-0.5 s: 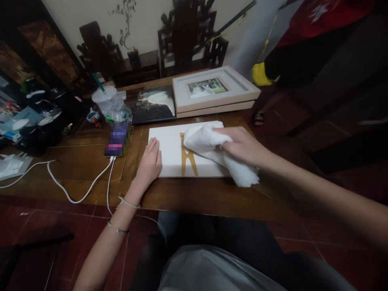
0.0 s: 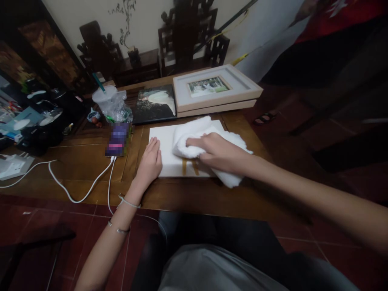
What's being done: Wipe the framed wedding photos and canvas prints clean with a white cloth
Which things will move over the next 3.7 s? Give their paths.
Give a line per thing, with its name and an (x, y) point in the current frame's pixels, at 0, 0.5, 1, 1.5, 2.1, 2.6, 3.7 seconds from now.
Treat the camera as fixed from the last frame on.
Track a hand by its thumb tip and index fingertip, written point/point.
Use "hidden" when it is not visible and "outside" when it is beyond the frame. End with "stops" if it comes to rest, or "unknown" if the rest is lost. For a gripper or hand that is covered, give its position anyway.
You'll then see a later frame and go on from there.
white cloth: (207, 145) (203, 144) (201, 150) (191, 142) (183, 166) (177, 131) (237, 153)
left hand: (159, 151)/(163, 140) (159, 151)/(163, 140) (159, 151)/(163, 140) (159, 151)/(163, 140) (148, 139)/(156, 136) (159, 146)/(162, 141) (163, 150)/(163, 142)
right hand: (204, 156)/(194, 157) (205, 150)/(194, 153) (195, 168)/(179, 168) (191, 148)/(183, 151) (190, 179)/(174, 185) (175, 130)/(168, 133) (248, 149)/(234, 153)

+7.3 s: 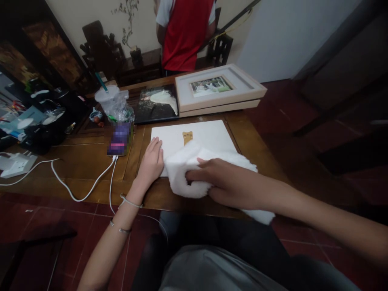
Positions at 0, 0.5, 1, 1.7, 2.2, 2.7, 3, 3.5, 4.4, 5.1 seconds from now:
white cloth: (200, 170) (191, 131) (190, 163) (182, 157) (169, 131) (226, 132) (235, 163) (217, 125) (220, 128) (230, 146)
left hand: (161, 150)/(164, 142) (160, 149)/(164, 141) (161, 149)/(165, 142) (145, 136)/(156, 133) (162, 151)/(165, 143) stops
right hand: (211, 188)/(200, 190) (182, 138)/(172, 139) (199, 177)/(185, 179) (193, 168)/(183, 173) (167, 127)/(160, 130) (232, 139)/(228, 140) (256, 172)/(247, 175) (221, 127)/(215, 130) (224, 130)/(220, 130) (241, 150)/(238, 153)

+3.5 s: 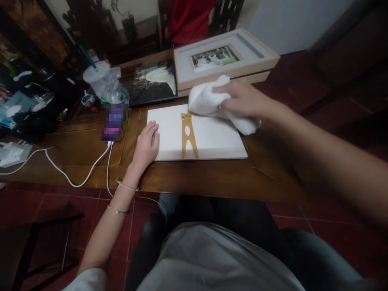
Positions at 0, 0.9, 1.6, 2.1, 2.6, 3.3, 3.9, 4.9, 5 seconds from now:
white cloth: (217, 102) (220, 106) (229, 124) (225, 112) (234, 123) (231, 153) (209, 122) (204, 129) (203, 140)
right hand: (221, 104)/(214, 108) (224, 108)/(219, 108) (242, 128)/(238, 131) (234, 115)/(229, 117) (244, 123)/(232, 126) (252, 172)/(233, 175) (199, 143)/(182, 140) (194, 152)/(176, 149) (197, 164)/(176, 161)

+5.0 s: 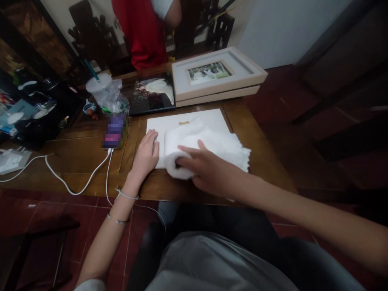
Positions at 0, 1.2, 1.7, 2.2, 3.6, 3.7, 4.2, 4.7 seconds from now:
white cloth: (201, 149) (186, 134) (169, 123) (227, 122) (233, 157) (227, 140) (225, 133) (228, 128)
right hand: (196, 172)/(176, 169) (191, 145)/(181, 150) (162, 122)/(154, 124) (229, 124)/(221, 127) (253, 162)/(246, 165) (244, 148)/(240, 151) (226, 149)/(219, 147) (236, 130)/(230, 132)

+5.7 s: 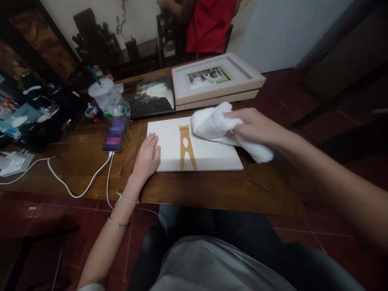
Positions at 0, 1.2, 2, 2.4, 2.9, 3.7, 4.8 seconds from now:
white cloth: (224, 128) (222, 116) (217, 118) (166, 121) (228, 127) (228, 124) (238, 153)
right hand: (231, 132)/(225, 133) (214, 135)/(206, 133) (210, 115)/(204, 114) (164, 119)/(156, 119) (237, 138)/(227, 138) (222, 149)/(209, 148) (247, 180)/(220, 177)

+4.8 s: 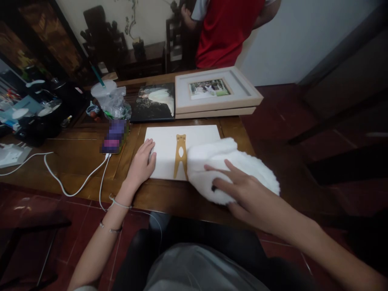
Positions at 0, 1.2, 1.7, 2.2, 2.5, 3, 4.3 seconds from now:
white cloth: (228, 170) (219, 154) (218, 150) (221, 146) (218, 133) (228, 169) (255, 116)
right hand: (234, 196)/(209, 190) (233, 165)/(227, 167) (220, 167)/(207, 167) (229, 149)/(223, 151) (214, 149)/(207, 147) (251, 183)/(228, 186) (252, 166)/(224, 163)

